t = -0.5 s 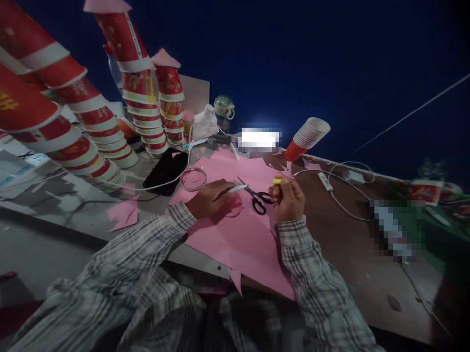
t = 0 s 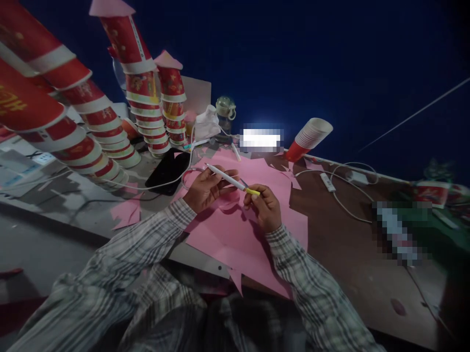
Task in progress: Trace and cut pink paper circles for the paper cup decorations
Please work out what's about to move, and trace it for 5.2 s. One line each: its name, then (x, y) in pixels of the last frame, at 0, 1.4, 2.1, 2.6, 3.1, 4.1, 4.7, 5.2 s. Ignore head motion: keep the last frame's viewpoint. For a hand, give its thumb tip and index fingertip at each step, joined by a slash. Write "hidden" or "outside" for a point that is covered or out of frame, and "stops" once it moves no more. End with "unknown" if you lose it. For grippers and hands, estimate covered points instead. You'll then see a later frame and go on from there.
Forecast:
white marker pen: (225, 177) (229, 180) (346, 132) (329, 115) (384, 81) (286, 181) (264, 189) (277, 198)
yellow marker cap: (253, 193) (255, 192) (319, 155) (317, 132) (355, 133) (324, 197) (294, 205) (303, 221)
red paper cup: (318, 131) (318, 131) (318, 131) (308, 132) (310, 115) (225, 196) (231, 197) (233, 196)
left hand: (224, 174)/(222, 172) (230, 180)/(225, 178) (241, 207)/(247, 201) (239, 208)/(246, 204) (233, 190)/(237, 184) (229, 189)/(232, 180) (236, 201)/(238, 183) (237, 201)/(240, 183)
right hand: (251, 194)/(249, 189) (249, 192)/(249, 189) (312, 158)/(317, 139) (320, 134)/(316, 122) (330, 131)/(345, 105) (311, 186)/(295, 178) (276, 191)/(267, 186) (270, 196)/(267, 189)

